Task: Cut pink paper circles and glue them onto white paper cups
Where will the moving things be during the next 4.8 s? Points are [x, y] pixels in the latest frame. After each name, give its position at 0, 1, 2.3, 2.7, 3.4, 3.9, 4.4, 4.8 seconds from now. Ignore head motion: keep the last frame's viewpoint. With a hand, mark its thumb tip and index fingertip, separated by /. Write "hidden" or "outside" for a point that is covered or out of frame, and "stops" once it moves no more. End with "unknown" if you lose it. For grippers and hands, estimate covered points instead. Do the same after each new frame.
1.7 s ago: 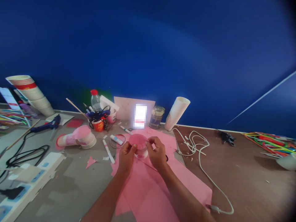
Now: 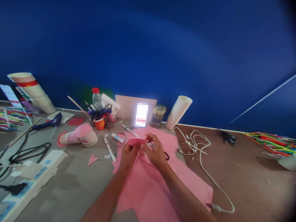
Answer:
pink paper circle: [137, 142] [127, 136] [152, 163] [152, 182] [149, 183] [123, 135] [131, 136] [141, 142]
small white paper cup: [142, 152] [143, 147] [156, 142] [160, 137] stops
white marker pen: [110, 149] [110, 149] [110, 149] [110, 149] [118, 146] [144, 145] [143, 142] [142, 143]
left hand: [140, 144]/[140, 144] [129, 139]/[128, 145] [152, 164]/[148, 169] [150, 185]/[144, 184] [148, 196]/[148, 188] [128, 137]/[124, 144] [136, 141]/[134, 147] [142, 145]/[140, 149]
right hand: [144, 144]/[146, 136] [142, 150]/[145, 132] [156, 138]/[154, 134] [136, 141]/[132, 141] [126, 145]/[119, 144] [146, 154]/[141, 152] [142, 157]/[139, 154] [142, 156]/[142, 155]

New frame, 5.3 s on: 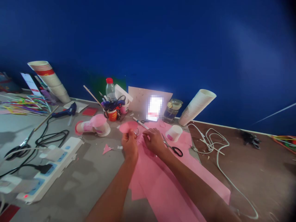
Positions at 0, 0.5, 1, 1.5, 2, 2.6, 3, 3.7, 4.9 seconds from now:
pink paper circle: [129, 127] [132, 129] [144, 130] [152, 137] [158, 143] [152, 148] [151, 157] [150, 156] [148, 155]
white and blue glue stick: [129, 128] [127, 127] [176, 142] [173, 133] [174, 133] [176, 142] [165, 146] [158, 163] [163, 161]
left hand: [133, 129]/[134, 134] [134, 130]/[138, 137] [147, 133]/[150, 140] [155, 139]/[159, 149] [153, 137]/[151, 146] [149, 142]/[151, 141] [148, 149]/[153, 145] [147, 152]/[151, 147] [145, 149]/[151, 147]
right hand: [145, 134]/[143, 135] [134, 127]/[132, 125] [176, 141]/[175, 139] [163, 135]/[161, 135] [166, 136]/[170, 145] [169, 150]/[166, 134] [165, 144]/[157, 140] [157, 165]/[152, 158] [160, 165]/[157, 153]

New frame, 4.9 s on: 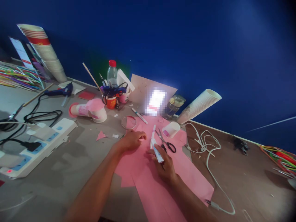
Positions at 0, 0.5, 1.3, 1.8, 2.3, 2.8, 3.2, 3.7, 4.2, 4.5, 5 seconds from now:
pink paper circle: [142, 147] [142, 149] [141, 152] stops
white and blue glue stick: [158, 154] [152, 152] [153, 154] [151, 152] [155, 149] [151, 151] [153, 148] [153, 147] [155, 152] [152, 149] [158, 146]
right hand: [153, 157]/[152, 146] [153, 158]/[147, 150] [152, 157]/[149, 148] [149, 154]/[147, 148] [153, 150]/[150, 148] [148, 152]/[146, 152] [151, 147]/[149, 146] [153, 146]/[151, 145] [154, 150]/[151, 152] [150, 148]/[148, 148] [157, 146]/[154, 147]

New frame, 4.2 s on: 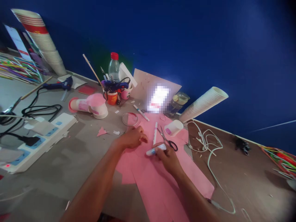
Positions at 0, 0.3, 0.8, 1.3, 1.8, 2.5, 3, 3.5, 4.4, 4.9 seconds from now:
pink paper circle: [142, 150] [141, 151] [142, 150] [142, 149] [141, 150] [141, 150] [143, 147] [147, 139] [153, 184] [154, 168]
white and blue glue stick: [156, 150] [153, 147] [161, 144] [153, 152] [153, 149] [153, 150] [171, 139] [170, 133] [140, 121] [135, 122]
left hand: [141, 143]/[146, 143] [140, 143]/[146, 143] [140, 143]/[146, 143] [141, 143]/[146, 143] [141, 143]/[147, 143] [141, 143]/[147, 143] [140, 141]/[146, 143] [145, 134]/[150, 132] [156, 174]/[155, 167] [155, 159]/[153, 155]
right hand: [155, 148]/[153, 150] [151, 146]/[149, 145] [159, 144]/[156, 145] [152, 149]/[150, 152] [149, 150]/[147, 151] [149, 151]/[146, 151] [173, 146]/[168, 135] [170, 140]/[176, 129] [144, 125]/[142, 121] [151, 121]/[150, 116]

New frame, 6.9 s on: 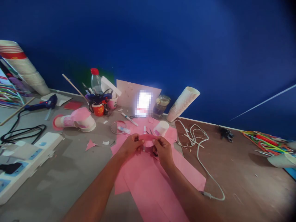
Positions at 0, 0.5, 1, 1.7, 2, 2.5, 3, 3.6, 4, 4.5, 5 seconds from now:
pink paper circle: [148, 138] [146, 137] [148, 136] [148, 137] [150, 141] [155, 146] [149, 142] [143, 148] [147, 159] [142, 166] [137, 170]
white and blue glue stick: [124, 130] [124, 130] [124, 130] [124, 130] [124, 130] [124, 130] [124, 130] [124, 130] [124, 130] [123, 125] [182, 127]
left hand: [146, 140]/[142, 142] [147, 141]/[144, 145] [148, 142]/[146, 147] [149, 144]/[146, 148] [151, 150]/[148, 151] [155, 158]/[153, 155] [150, 143]/[148, 148] [145, 148]/[146, 148] [142, 154]/[144, 153] [141, 153]/[145, 151] [144, 147]/[145, 146]
right hand: [153, 139]/[152, 139] [152, 140]/[153, 136] [151, 142]/[156, 133] [153, 143]/[155, 132] [157, 149]/[152, 132] [154, 160]/[152, 131] [165, 147]/[154, 130] [178, 132]/[166, 123] [131, 130]/[132, 124] [127, 127]/[125, 122] [171, 127]/[173, 123]

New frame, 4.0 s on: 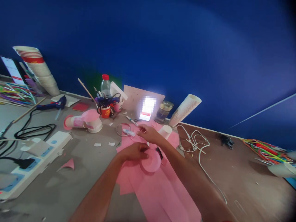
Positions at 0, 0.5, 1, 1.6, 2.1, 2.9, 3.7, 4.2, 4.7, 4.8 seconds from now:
pink paper circle: [151, 161] [146, 168] [142, 172] [141, 172] [145, 147] [141, 138] [140, 134] [137, 136] hidden hidden
white and blue glue stick: [129, 133] [129, 128] [185, 131] [186, 139] [183, 140] [178, 141] stops
thin tape ring: [123, 130] [123, 130] [123, 130] [123, 130] [123, 130] [123, 130] [123, 130] [124, 129] [153, 129] [151, 128]
left hand: [147, 156]/[148, 155] [146, 155]/[149, 153] [148, 149]/[150, 148] [145, 168]/[148, 163] [143, 141]/[142, 141] [137, 134]/[137, 134] [137, 134]/[135, 131] [124, 135]/[125, 134] [147, 137]/[149, 137] [147, 137]/[148, 137]
right hand: [137, 132]/[137, 127] [133, 130]/[130, 125] [175, 131]/[176, 128] [177, 133]/[176, 133] [176, 135]/[175, 135] [171, 137]/[170, 137] stops

